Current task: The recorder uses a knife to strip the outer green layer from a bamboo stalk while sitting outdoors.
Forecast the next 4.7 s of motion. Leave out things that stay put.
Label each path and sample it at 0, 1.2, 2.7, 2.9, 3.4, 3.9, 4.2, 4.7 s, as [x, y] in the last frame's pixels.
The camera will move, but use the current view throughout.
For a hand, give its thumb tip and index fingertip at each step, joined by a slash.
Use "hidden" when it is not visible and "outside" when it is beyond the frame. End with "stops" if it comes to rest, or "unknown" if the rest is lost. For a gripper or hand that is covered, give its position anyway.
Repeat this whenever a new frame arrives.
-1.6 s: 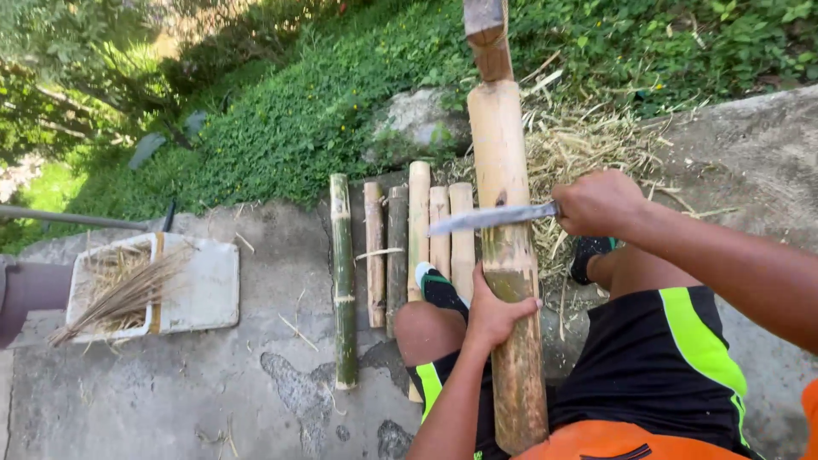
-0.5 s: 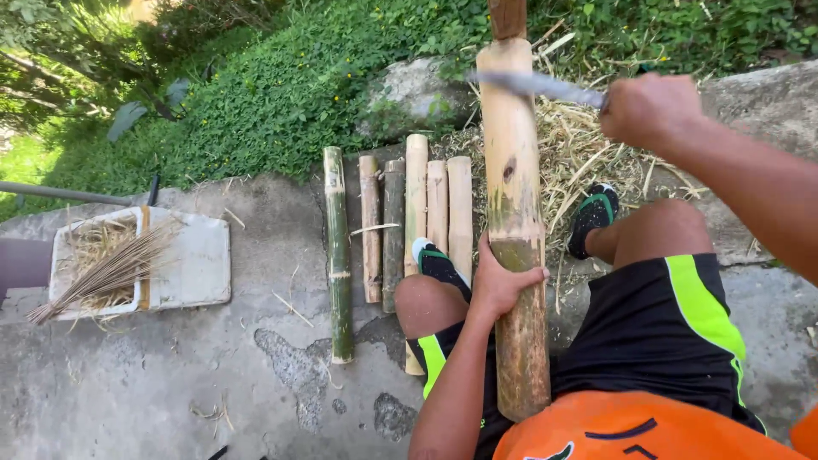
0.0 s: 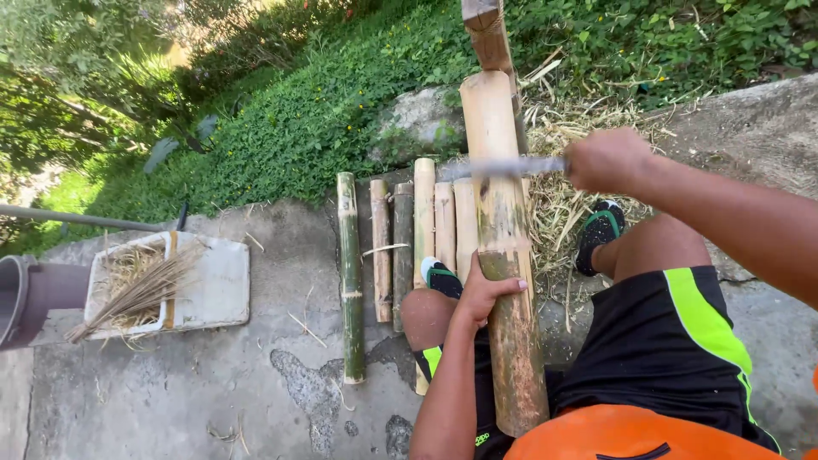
thick partly peeled bamboo stalk: [504, 247] [463, 212] [524, 312] [504, 282] [502, 254] [506, 248] [503, 256] [511, 256]
long steel knife: [521, 166] [557, 259] [594, 66] [558, 49] [546, 47] [562, 109] [541, 193] [556, 184]
left hand: [522, 285]/[495, 244] [415, 174]/[448, 121] [477, 453]/[493, 401] [490, 435]/[493, 380] [504, 379]/[499, 337] [508, 367]/[508, 338] [521, 365]/[515, 338] [526, 377]/[520, 341]
right hand: [579, 161]/[594, 164] [561, 284]/[557, 299] [559, 121]/[571, 122] [529, 98]/[539, 98] [523, 94]/[529, 88] [537, 144]/[543, 142] [520, 220]/[528, 229] [528, 218]/[538, 223]

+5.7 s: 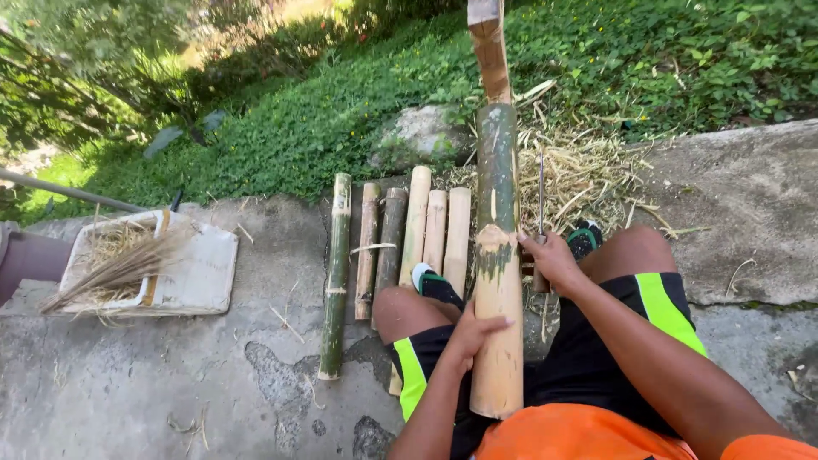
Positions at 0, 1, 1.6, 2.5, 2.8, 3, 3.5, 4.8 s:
thick partly peeled bamboo stalk: [497, 253] [500, 270] [494, 250] [492, 248] [492, 243] [489, 231] stops
long steel knife: [541, 215] [545, 241] [540, 218] [537, 227] [553, 211] [570, 251] [538, 231] [498, 273]
left hand: [513, 326]/[496, 296] [518, 327]/[501, 293] [515, 301]/[490, 270] [509, 296]/[496, 270] [504, 295]/[488, 274] [478, 277]/[444, 252] [201, 367]/[141, 295] [448, 264]/[456, 268]
right hand: [520, 236]/[526, 244] [525, 262]/[527, 271] [517, 237]/[521, 248] [518, 241]/[516, 253] [537, 254]/[537, 256] [563, 275]/[576, 276] [531, 282]/[538, 285] [534, 293]/[557, 295]

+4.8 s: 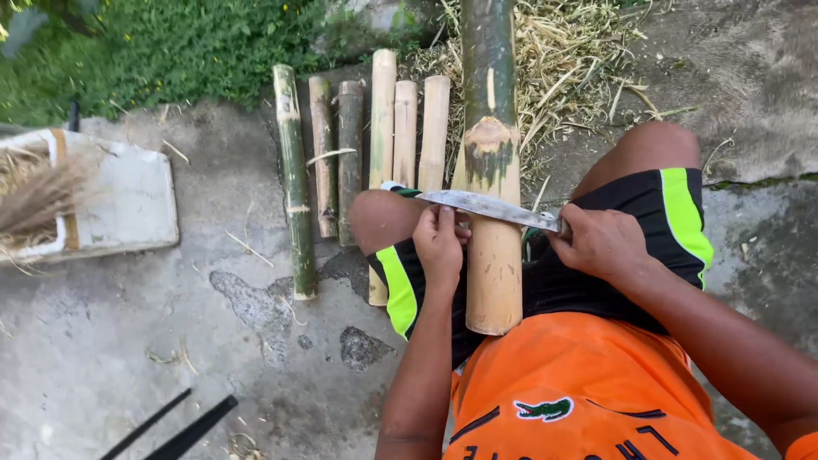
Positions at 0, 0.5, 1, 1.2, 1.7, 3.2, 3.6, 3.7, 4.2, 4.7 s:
long steel knife: [505, 211] [496, 224] [490, 170] [492, 230] [496, 195] [509, 198] [507, 196] [507, 199] [505, 190] [490, 191]
left hand: [446, 205]/[455, 208] [438, 216]/[448, 227] [430, 163]/[443, 168] [431, 218]/[447, 220] [434, 186]/[450, 194] [479, 160]/[452, 182] [475, 166]/[455, 188] [475, 164]/[456, 186] [480, 160]/[458, 177] [479, 185]/[460, 195]
right hand: [546, 230]/[572, 229] [543, 237]/[563, 232] [538, 182]/[556, 182] [539, 243]/[556, 238] [541, 208]/[563, 206] [527, 203]/[565, 208] [526, 203]/[565, 210] [525, 206]/[564, 209] [521, 197]/[559, 205] [527, 181]/[553, 198]

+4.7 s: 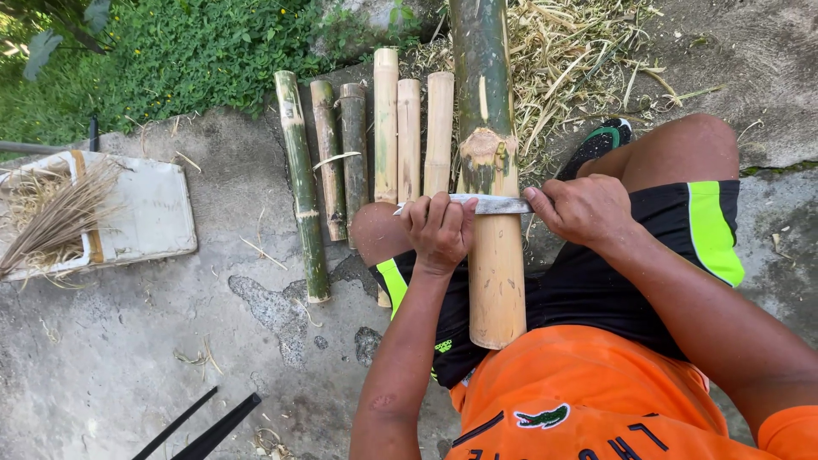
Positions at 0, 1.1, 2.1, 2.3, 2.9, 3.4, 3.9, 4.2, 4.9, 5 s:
long steel knife: [488, 204] [486, 199] [489, 199] [491, 174] [492, 210] [494, 215] [496, 215] [496, 181] [499, 197] [498, 154]
left hand: [475, 200]/[456, 211] [453, 169]/[434, 196] [441, 178]/[439, 205] [442, 152]/[439, 182] [446, 186]/[442, 214] [451, 189]/[444, 213] [452, 187]/[444, 213] [454, 155]/[448, 171] [457, 171]/[449, 202] [453, 125]/[446, 163]
right hand: [527, 192]/[557, 207] [526, 189]/[562, 205] [527, 182]/[562, 195] [527, 158]/[561, 174] [529, 194]/[559, 204] [532, 202]/[560, 211] [533, 202]/[562, 210] [536, 166]/[556, 182] [535, 182]/[561, 196] [533, 141]/[558, 161]

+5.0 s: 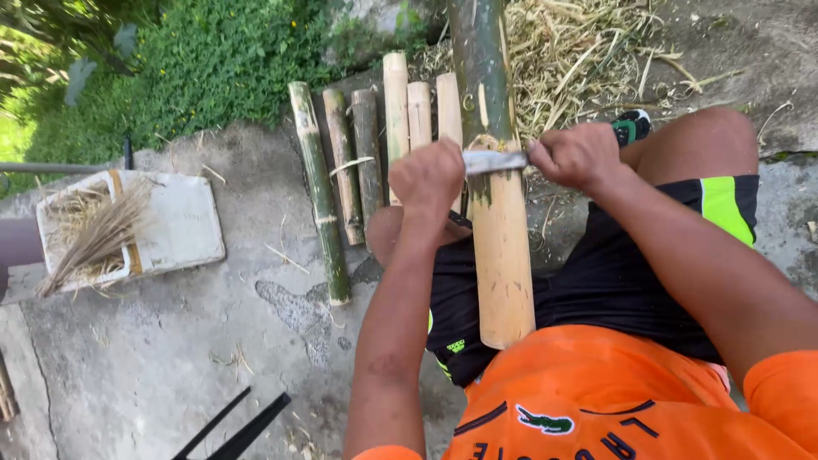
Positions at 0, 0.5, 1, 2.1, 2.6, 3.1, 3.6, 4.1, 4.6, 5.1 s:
long steel knife: [492, 161] [502, 175] [500, 155] [501, 215] [499, 197] [495, 219] [486, 218] [493, 229] [496, 209] [497, 207]
left hand: [445, 136]/[441, 173] [466, 147]/[456, 178] [462, 122]/[453, 160] [463, 183]/[454, 216] [465, 166]/[453, 199] [454, 197]/[445, 220] [443, 191]/[437, 217] [447, 206]/[449, 230] [450, 189]/[453, 218] [446, 188]/[450, 212]
right hand: [527, 146]/[554, 163] [532, 162]/[541, 175] [532, 139]/[541, 158] [530, 200]/[540, 210] [531, 178]/[536, 190] [532, 204]/[559, 213] [525, 200]/[555, 210] [529, 212]/[571, 218] [531, 188]/[567, 194] [532, 188]/[559, 190]

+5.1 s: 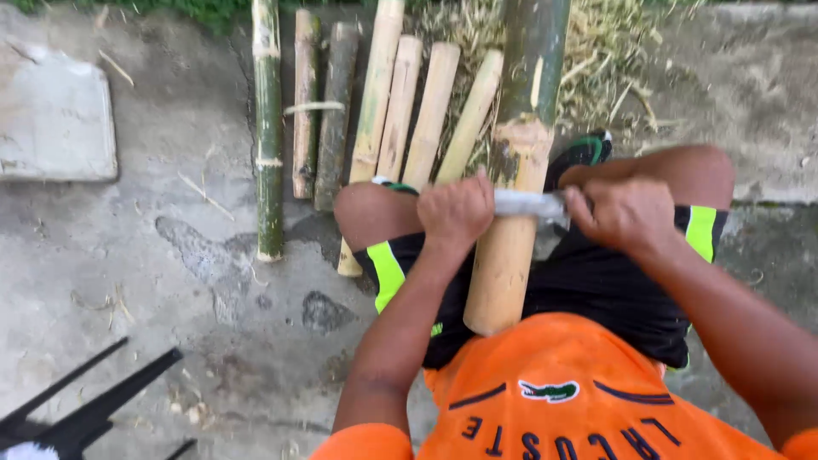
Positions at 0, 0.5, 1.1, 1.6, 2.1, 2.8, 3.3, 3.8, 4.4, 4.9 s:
long steel knife: [525, 203] [532, 195] [540, 161] [542, 178] [536, 172] [592, 138] [546, 173] [514, 217] [509, 221] [519, 218]
left hand: [482, 170]/[472, 197] [491, 165]/[482, 195] [501, 122]/[488, 150] [512, 142]/[496, 179] [502, 139]/[486, 177] [525, 245]/[514, 228] [544, 254]/[503, 219] [463, 197]/[484, 212] [418, 185]/[444, 180] [441, 176]/[441, 172]
right hand: [568, 192]/[585, 201] [574, 187]/[600, 201] [580, 156]/[603, 174] [573, 174]/[584, 187] [572, 165]/[586, 183] [619, 154]/[599, 202] [592, 192]/[590, 222] [564, 221]/[587, 237] [561, 224]/[584, 238] [564, 218]/[590, 236]

